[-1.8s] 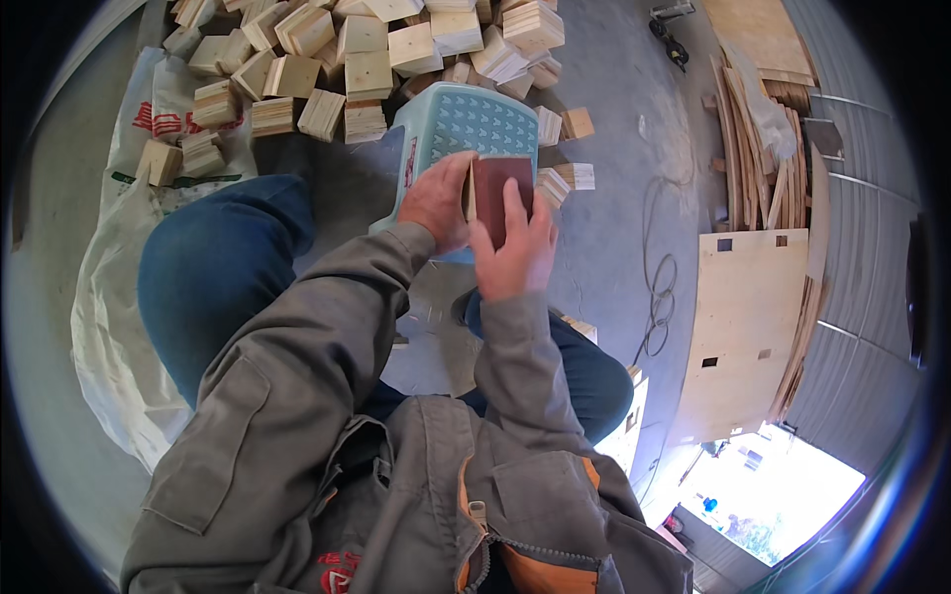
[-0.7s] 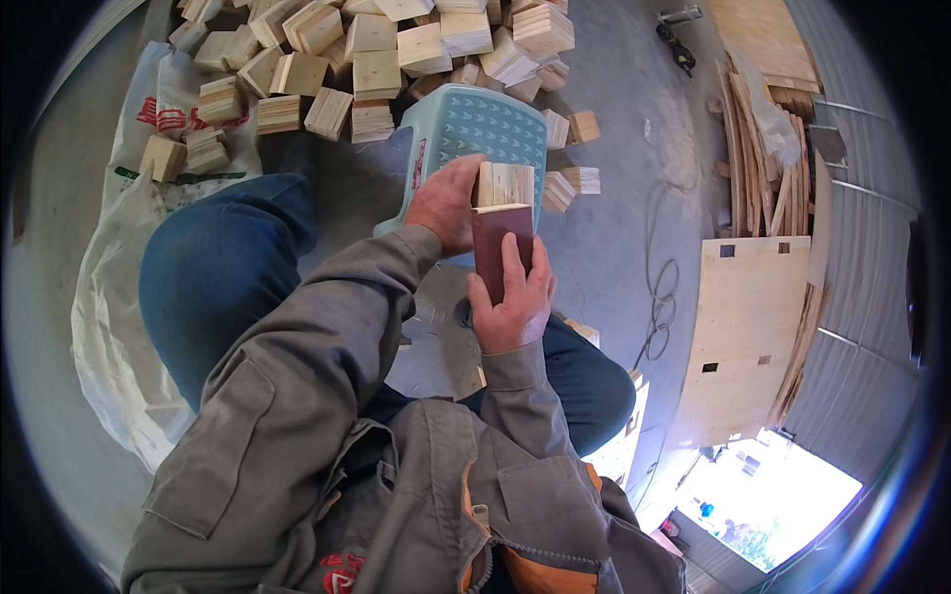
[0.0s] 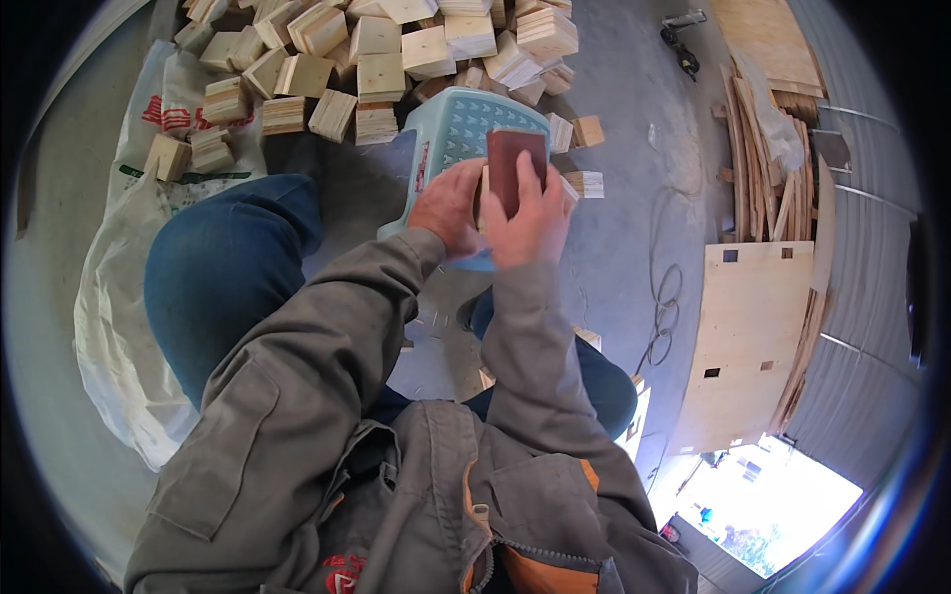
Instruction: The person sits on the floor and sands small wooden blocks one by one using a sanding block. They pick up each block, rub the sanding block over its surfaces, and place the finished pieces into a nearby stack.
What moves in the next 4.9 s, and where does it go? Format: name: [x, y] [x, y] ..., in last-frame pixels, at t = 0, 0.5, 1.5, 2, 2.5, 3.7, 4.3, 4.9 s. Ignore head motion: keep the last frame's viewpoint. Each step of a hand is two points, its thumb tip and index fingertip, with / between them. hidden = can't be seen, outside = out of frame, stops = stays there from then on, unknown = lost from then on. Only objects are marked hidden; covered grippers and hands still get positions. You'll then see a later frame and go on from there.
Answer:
reddish-brown sanding block: [516, 168] [515, 211] [520, 219] [543, 176] [547, 226] [643, 305] [634, 294] [614, 285]
layered plywood block: [484, 198] [489, 193] [495, 193] [500, 199] [506, 199] [501, 200] [494, 213] [508, 178]
left hand: [493, 226]/[485, 161] [495, 222]/[485, 159] [495, 223]/[483, 158] [495, 229]/[485, 159] [497, 228]/[487, 160] [492, 240]/[481, 156] [482, 240]/[486, 174] [503, 219]/[485, 124]
right hand: [487, 198]/[523, 154] [489, 243]/[524, 200] [493, 249]/[531, 207] [521, 203]/[554, 169] [536, 242]/[556, 206] [647, 320]/[657, 287] [635, 307]/[645, 275] [604, 297]/[632, 268]

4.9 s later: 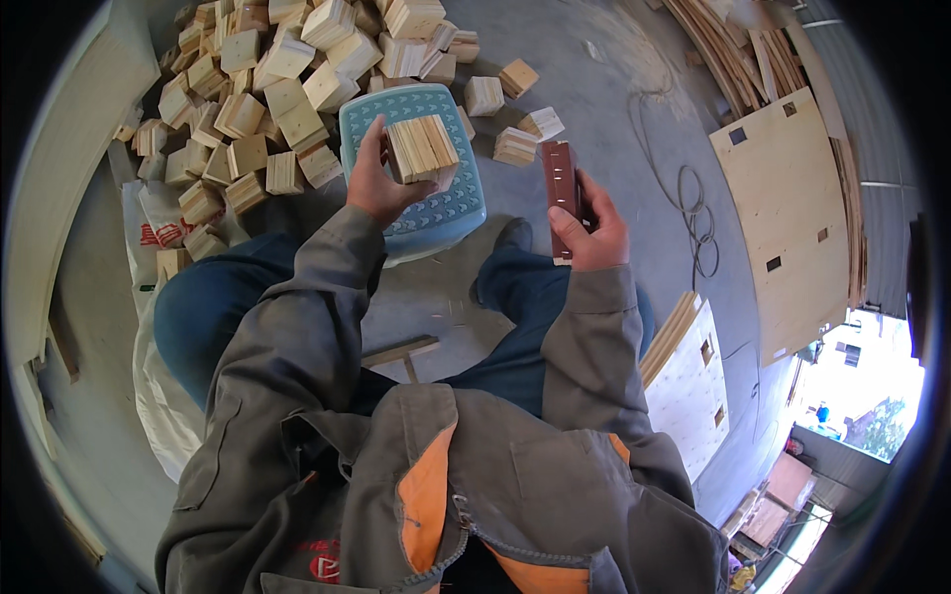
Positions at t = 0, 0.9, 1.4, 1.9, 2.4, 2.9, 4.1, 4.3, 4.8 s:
reddish-brown sanding block: [562, 198] [458, 204] [487, 140] [449, 130] [451, 171] [474, 191] [447, 97] [454, 121] [460, 144]
left hand: [434, 188]/[380, 119] [440, 190]/[402, 140] stops
right hand: [552, 213]/[578, 173] [441, 241]/[455, 196] [463, 175]/[490, 130] [427, 167]/[448, 121] [429, 207]/[445, 161] [451, 221]/[475, 180] [436, 123]/[454, 85] [443, 150]/[463, 110] [451, 173]/[468, 129]

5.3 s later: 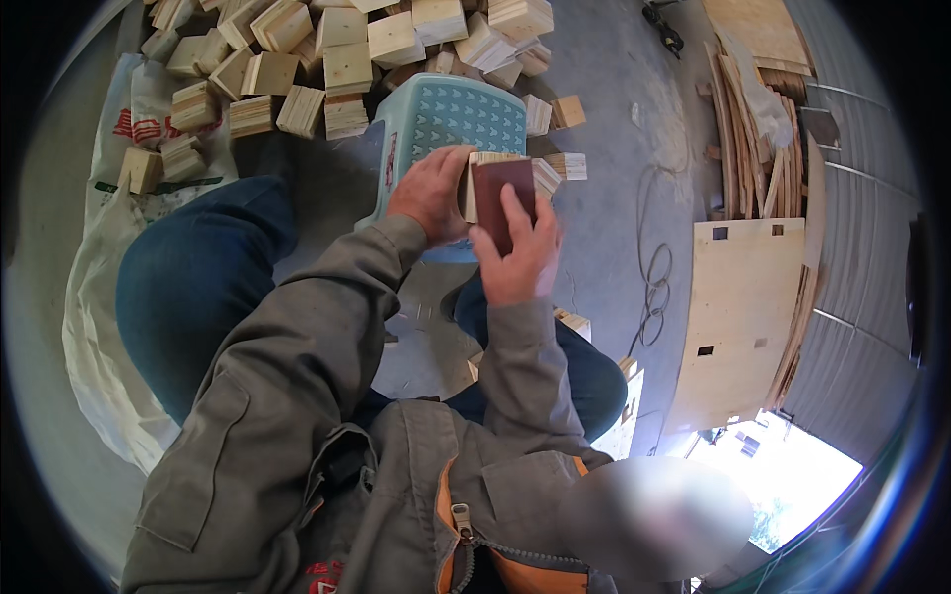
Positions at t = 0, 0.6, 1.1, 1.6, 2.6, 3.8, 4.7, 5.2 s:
reddish-brown sanding block: [502, 199] [508, 130] [493, 232] [521, 149] [531, 136] [521, 175] [531, 134] [513, 225]
layered plywood block: [475, 178] [477, 188] [496, 176] [482, 188] [489, 188] [483, 188] [489, 189] [492, 180]
right hand: [476, 235]/[506, 190] [483, 158]/[513, 116] [466, 265]/[496, 223] [492, 177]/[524, 137] [509, 162]/[538, 126] [499, 207]/[527, 164] [507, 160]/[536, 123] [489, 257]/[519, 213]

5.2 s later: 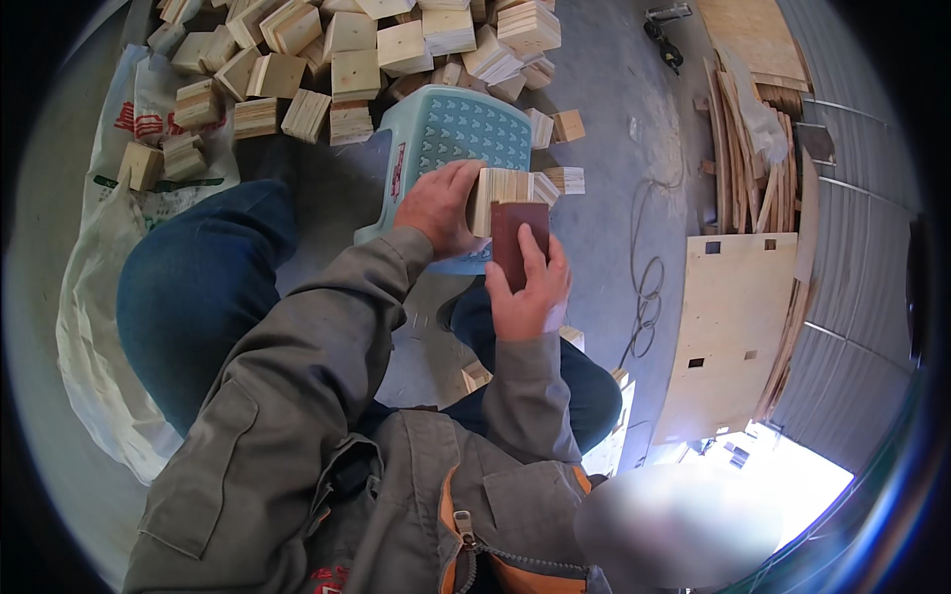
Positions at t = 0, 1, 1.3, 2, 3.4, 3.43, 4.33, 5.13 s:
reddish-brown sanding block: [517, 241] [531, 199] [543, 156] [511, 204] [534, 174] [529, 170] stops
layered plywood block: [498, 195] [491, 201] [497, 203] [479, 204] [496, 203] [496, 203] [506, 212] [501, 211]
right hand: [493, 271]/[524, 229] [507, 230]/[538, 190] [522, 182]/[550, 147] [486, 237]/[516, 194] [534, 183]/[533, 155] [532, 179]/[530, 154] [518, 175]/[527, 167] [525, 175]/[525, 163]

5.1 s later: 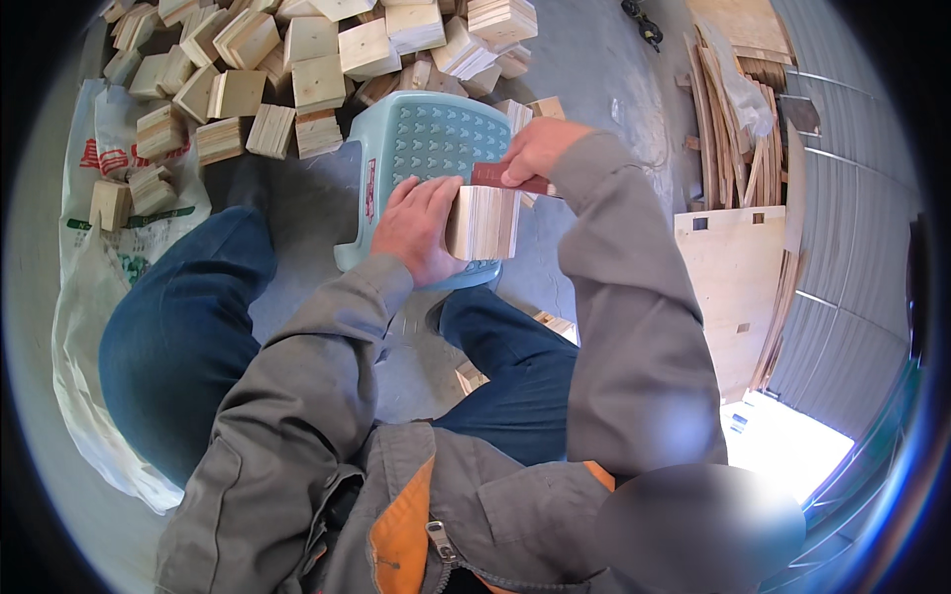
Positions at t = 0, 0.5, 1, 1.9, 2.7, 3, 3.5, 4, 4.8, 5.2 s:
reddish-brown sanding block: [510, 178] [537, 179] [506, 184] [574, 204] [637, 278] [623, 277] [620, 279] [610, 276] [589, 270] [506, 267]
layered plywood block: [484, 223] [484, 223] [486, 227] [486, 224] [471, 211] [463, 201] [463, 208] [455, 218] [458, 220] [464, 227]
left hand: [462, 252]/[460, 179] [462, 253]/[461, 181] [464, 255]/[464, 183] [463, 252]/[462, 178] [455, 254]/[452, 161] [451, 244]/[441, 161] [435, 246]/[456, 199] [421, 250]/[425, 158] [448, 261]/[437, 174] [460, 261]/[449, 190]
right hand: [508, 183]/[507, 167] [536, 180]/[529, 167] [502, 185]/[512, 178] [548, 225]/[580, 191] [625, 284]/[649, 270] [616, 286]/[638, 266] [612, 288]/[635, 265] [602, 283]/[629, 261] [565, 288]/[608, 257] [477, 296]/[503, 259]

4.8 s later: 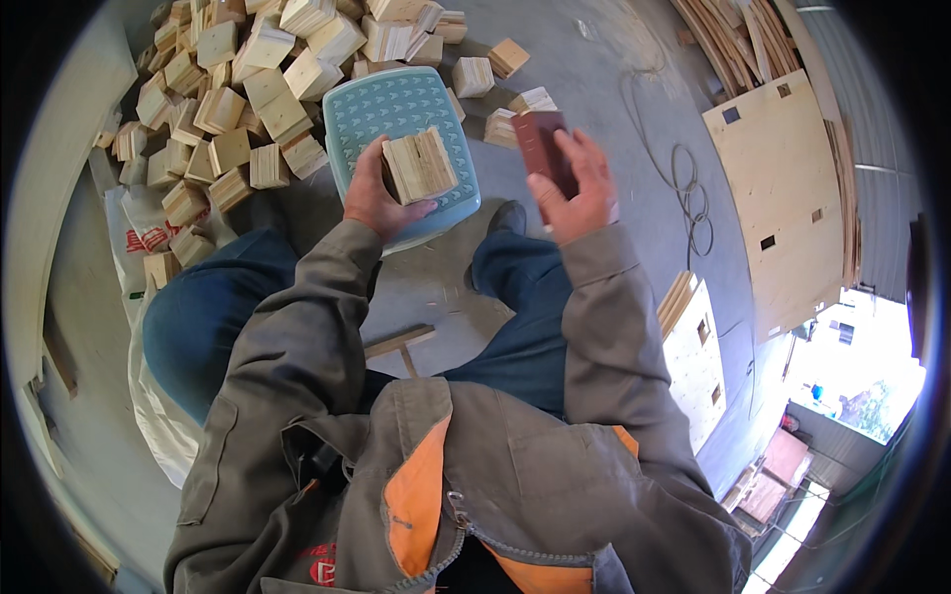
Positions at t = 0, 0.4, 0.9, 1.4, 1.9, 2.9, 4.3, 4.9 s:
reddish-brown sanding block: [545, 156] [462, 185] [451, 114] [454, 159] [445, 149] [435, 196] [439, 166] [457, 171]
right hand: [530, 183]/[559, 135] [450, 223]/[452, 177] [443, 147]/[452, 103] [448, 194]/[451, 148] [443, 186]/[446, 138] [432, 237]/[426, 191] [438, 205]/[433, 158] [445, 209]/[447, 160]

